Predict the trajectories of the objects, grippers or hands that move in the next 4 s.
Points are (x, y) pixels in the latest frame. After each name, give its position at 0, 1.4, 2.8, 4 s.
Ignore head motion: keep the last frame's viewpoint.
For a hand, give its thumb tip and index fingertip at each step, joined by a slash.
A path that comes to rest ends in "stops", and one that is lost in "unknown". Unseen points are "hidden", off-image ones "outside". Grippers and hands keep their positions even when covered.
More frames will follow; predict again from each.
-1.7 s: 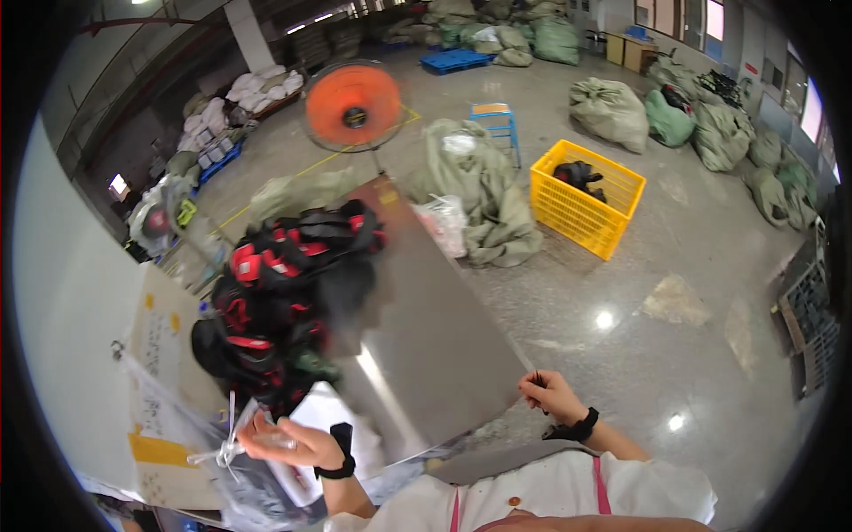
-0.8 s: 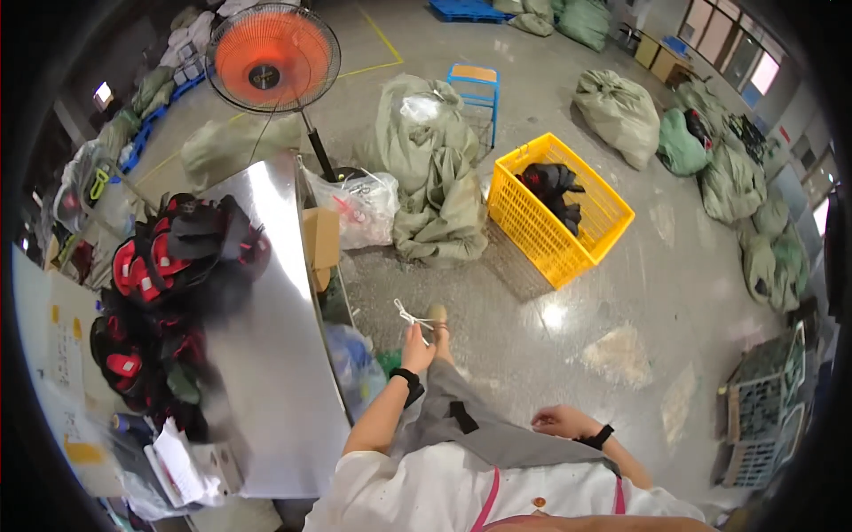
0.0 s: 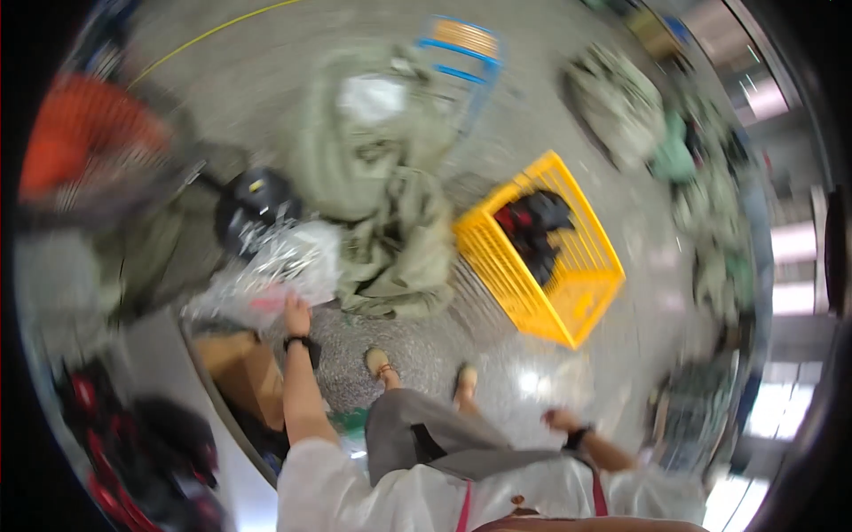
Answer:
bundle of black and red shoe uppers: (537, 217) (578, 233) hidden outside
bundle of black and red shoe uppers: (538, 257) (583, 259) outside outside
left hand: (303, 298)/(299, 290) (509, 435)/(500, 432) outside outside
right hand: (542, 421)/(540, 422) (611, 186)/(607, 180) unknown

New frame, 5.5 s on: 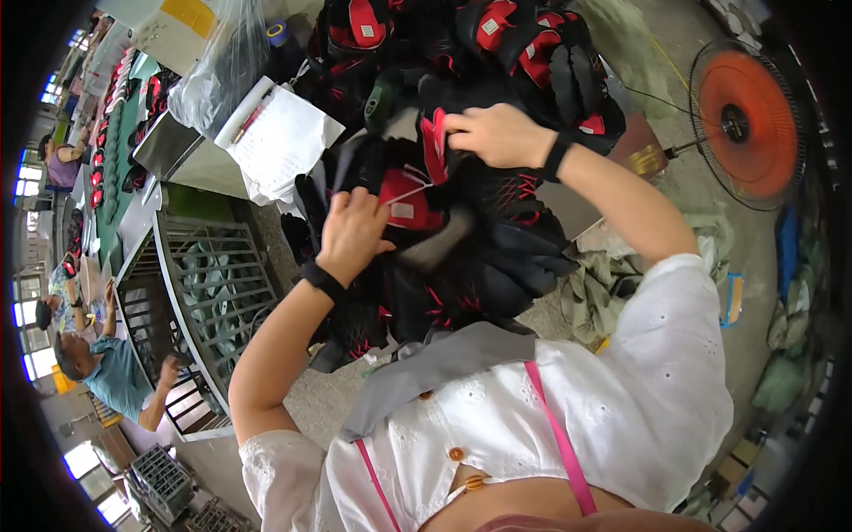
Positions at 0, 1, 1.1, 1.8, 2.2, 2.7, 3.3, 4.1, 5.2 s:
bundle of black and red shoe uppers: (499, 219) (497, 242) (498, 241) (482, 216) (486, 212) (487, 214) (496, 228) (544, 201) (692, 164)
white tie string: (406, 194) (405, 129) (408, 128) (425, 128) (432, 114) (424, 119) (427, 135) (604, 108) hidden
left hand: (389, 248)/(383, 219) (416, 157)/(414, 162) (416, 153)/(416, 161) (432, 155)/(428, 155) (448, 147)/(442, 151) (440, 141)/(441, 141) (431, 302)/(423, 263) (438, 259)/(431, 257) (576, 67)/(564, 72)
right hand: (469, 146)/(463, 144) (482, 137)/(478, 126) (491, 131)/(485, 120) (422, 191)/(426, 182) (442, 196)/(439, 186) (449, 143)/(452, 133) (462, 167)/(464, 158) (627, 155)/(636, 159) unknown

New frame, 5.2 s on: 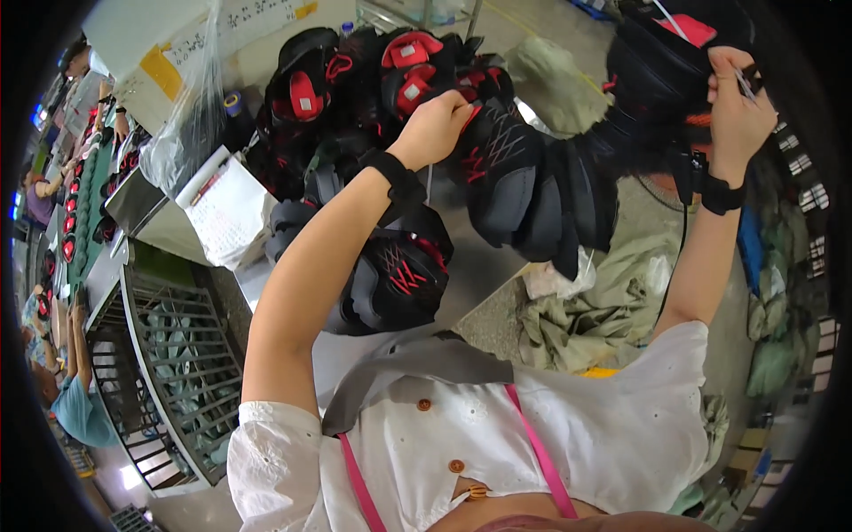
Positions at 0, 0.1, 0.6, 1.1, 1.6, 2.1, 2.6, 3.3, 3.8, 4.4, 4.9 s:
black thread snips: (750, 82) (784, 94) (701, 4) (74, 364) hidden hidden hidden hidden hidden hidden hidden
bundle of black and red shoe uppers: (586, 173) (594, 167) (415, 179) (189, 457) outside outside outside hidden (114, 498) hidden hidden
white tie string: (670, 20) (703, 10) outside (91, 414) hidden hidden hidden hidden hidden hidden hidden
left hand: (473, 113)/(465, 120) (485, 74)/(475, 72) (200, 251)/(193, 248) (214, 515)/(224, 512) outside outside outside outside unknown
right hand: (712, 48)/(710, 46) (752, 52)/(751, 54) outside (87, 383)/(90, 374) (121, 509)/(119, 501) unknown

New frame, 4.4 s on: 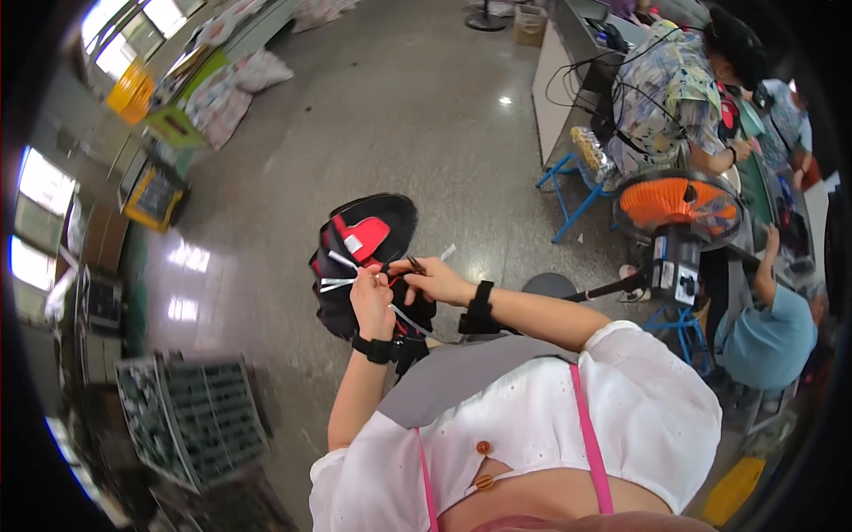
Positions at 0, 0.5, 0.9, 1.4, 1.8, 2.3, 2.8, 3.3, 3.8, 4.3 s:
black thread snips: (415, 266) (391, 103) (526, 22) outside (662, 25) (619, 10) outside outside (365, 53) (249, 196)
bundle of black and red shoe uppers: (366, 266) (406, 105) (433, 34) outside (634, 28) (642, 63) (644, 70) (644, 70) hidden hidden
white tie string: (349, 270) (364, 85) (430, 10) outside (686, 9) (612, 19) outside outside (393, 58) (287, 224)
left hand: (360, 267)/(377, 269) (373, 90)/(383, 97) (391, 5)/(393, 15) outside outside (611, 27)/(609, 31) outside outside (394, 54)/(382, 77) (302, 226)/(306, 229)
right hand: (409, 280)/(394, 269) (385, 108)/(389, 110) (476, 8)/(473, 15) outside (677, 24)/(670, 22) (617, 42)/(619, 47) outside outside (373, 46)/(386, 62) (253, 201)/(270, 213)

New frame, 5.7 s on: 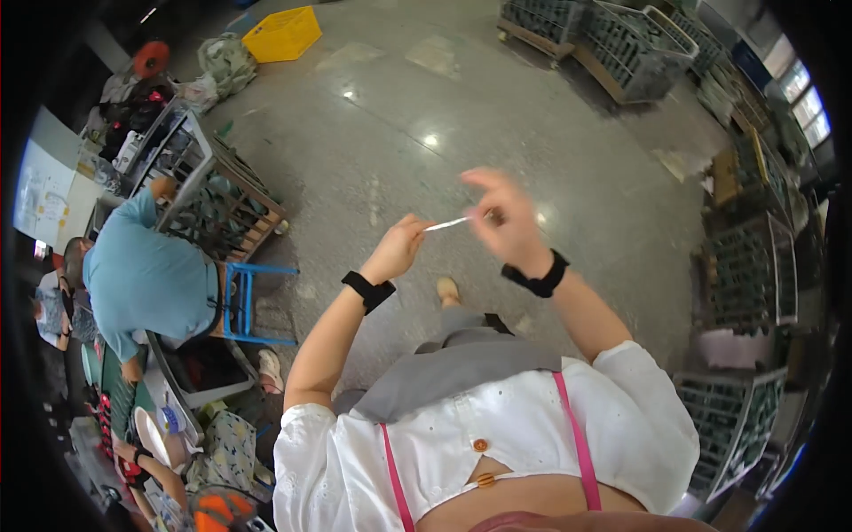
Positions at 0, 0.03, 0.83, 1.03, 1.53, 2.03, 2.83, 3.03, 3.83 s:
black thread snips: (494, 215) (462, 205) (316, 48) (296, 42) (240, 50) hidden hidden hidden hidden
white tie string: (446, 223) (436, 211) (306, 60) (276, 54) (238, 56) (202, 71) hidden hidden hidden
left hand: (422, 230)/(428, 222) (415, 217)/(423, 206) (304, 70)/(305, 79) (267, 55)/(271, 50) (240, 62)/(239, 57) (198, 74)/(197, 75) (164, 100)/(159, 108) (162, 96)/(150, 108) (160, 91)/(150, 97)
right hand: (473, 206)/(478, 186) (444, 201)/(447, 176) (309, 45)/(306, 54) (289, 42)/(294, 48) (235, 54)/(239, 55) (200, 69)/(203, 70) (163, 87)/(163, 87) (162, 94)/(162, 96) (148, 102)/(147, 105)

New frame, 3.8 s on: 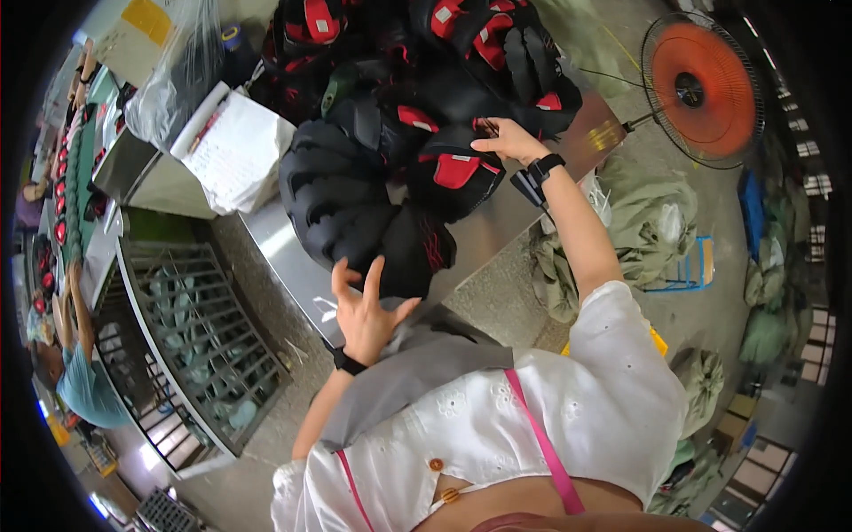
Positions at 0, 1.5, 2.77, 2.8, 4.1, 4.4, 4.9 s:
bundle of black and red shoe uppers: (373, 206) (359, 219) (133, 325) (127, 318) (122, 135) (103, 143) (103, 130)
single black and red shoe upper: hidden hidden (94, 210) (94, 210) (94, 210) (98, 215) (109, 161)
single black and red shoe upper: hidden hidden (99, 187) (99, 187) (99, 187) (99, 187) (118, 179)
left hand: (409, 297)/(378, 260) (392, 288)/(320, 262) (198, 372)/(150, 354) (193, 366)/(145, 347) (89, 176)/(83, 172) (104, 222)/(95, 217) (108, 172)/(99, 167)
right hand: (475, 141)/(474, 128) (356, 151)/(374, 114) (131, 307)/(116, 262) (126, 299)/(113, 254) (130, 89)/(129, 81) (109, 98)/(109, 97) (119, 108)/(122, 105)

